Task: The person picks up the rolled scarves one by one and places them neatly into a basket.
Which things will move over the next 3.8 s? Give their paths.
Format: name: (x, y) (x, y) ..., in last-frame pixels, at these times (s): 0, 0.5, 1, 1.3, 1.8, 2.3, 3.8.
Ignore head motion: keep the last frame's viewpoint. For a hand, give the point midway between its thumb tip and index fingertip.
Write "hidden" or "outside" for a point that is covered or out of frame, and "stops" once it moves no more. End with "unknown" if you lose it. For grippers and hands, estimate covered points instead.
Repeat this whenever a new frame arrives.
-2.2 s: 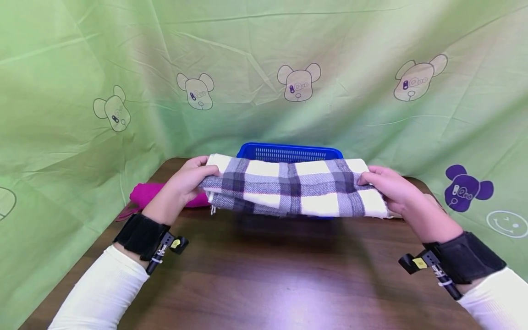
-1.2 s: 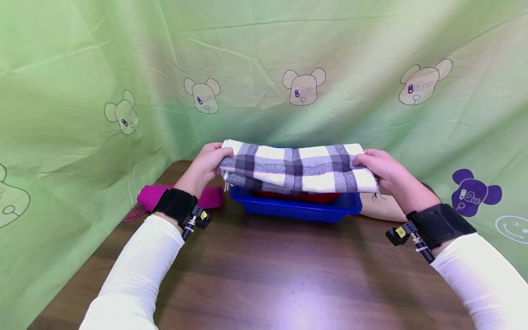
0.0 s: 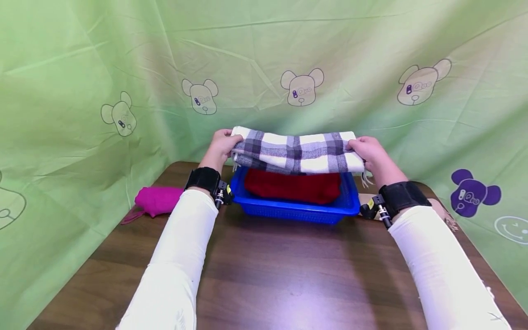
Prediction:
white and gray plaid scarf: (295, 152) (294, 160) (293, 169) stops
left hand: (239, 135) (240, 138) (236, 140) (239, 143) (239, 147) (236, 150) (303, 189)
right hand: (351, 147) (349, 148) (346, 150) (346, 150) (349, 153) (354, 158) (379, 184)

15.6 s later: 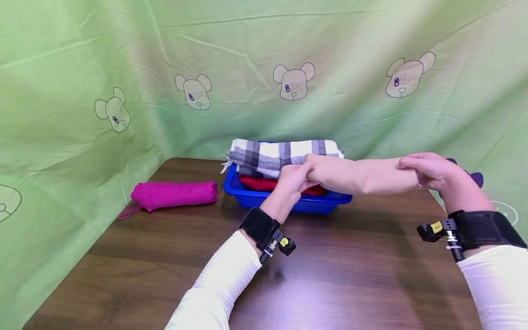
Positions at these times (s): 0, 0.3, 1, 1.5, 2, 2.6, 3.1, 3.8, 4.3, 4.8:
rolled beige scarf: (363, 176) (350, 175) (326, 174) (309, 172) (298, 171) (291, 173) (281, 185) stops
left hand: (318, 167) (307, 166) (285, 165) (271, 163) (259, 163) (252, 167) (249, 172) (248, 171) (245, 169) (225, 173)
right hand: (403, 166) (391, 165) (364, 165) (349, 165) (336, 163) (328, 164) (329, 166) (330, 166) (325, 168) (312, 172)

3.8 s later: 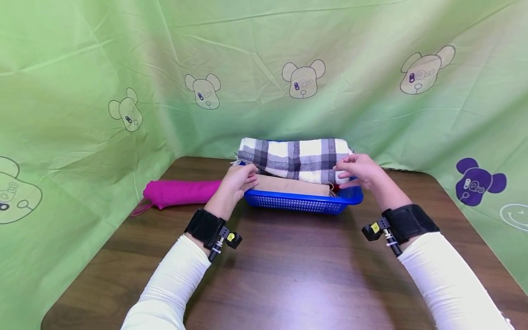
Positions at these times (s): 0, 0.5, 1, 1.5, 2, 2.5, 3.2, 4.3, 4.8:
left hand: (255, 171) (252, 169) (233, 172) (210, 187) (200, 194) (184, 199) (159, 195) (142, 188) (141, 185)
right hand: (340, 166) (335, 168) (321, 172) (302, 183) (287, 196) (264, 211) (238, 222) (216, 198) (215, 192)

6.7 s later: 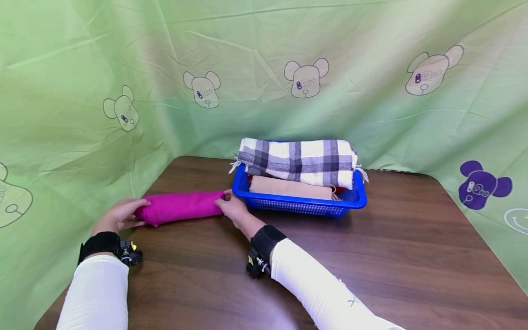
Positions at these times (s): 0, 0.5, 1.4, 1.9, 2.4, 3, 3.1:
rolled magenta scarf: (182, 206) (182, 208) (178, 217) (179, 221) (183, 223) (189, 225) (191, 226)
left hand: (145, 205) (140, 206) (141, 214) (140, 216) (144, 216) (150, 217) (153, 217)
right hand: (216, 198) (215, 201) (214, 208) (215, 212) (221, 214) (228, 218) (230, 219)

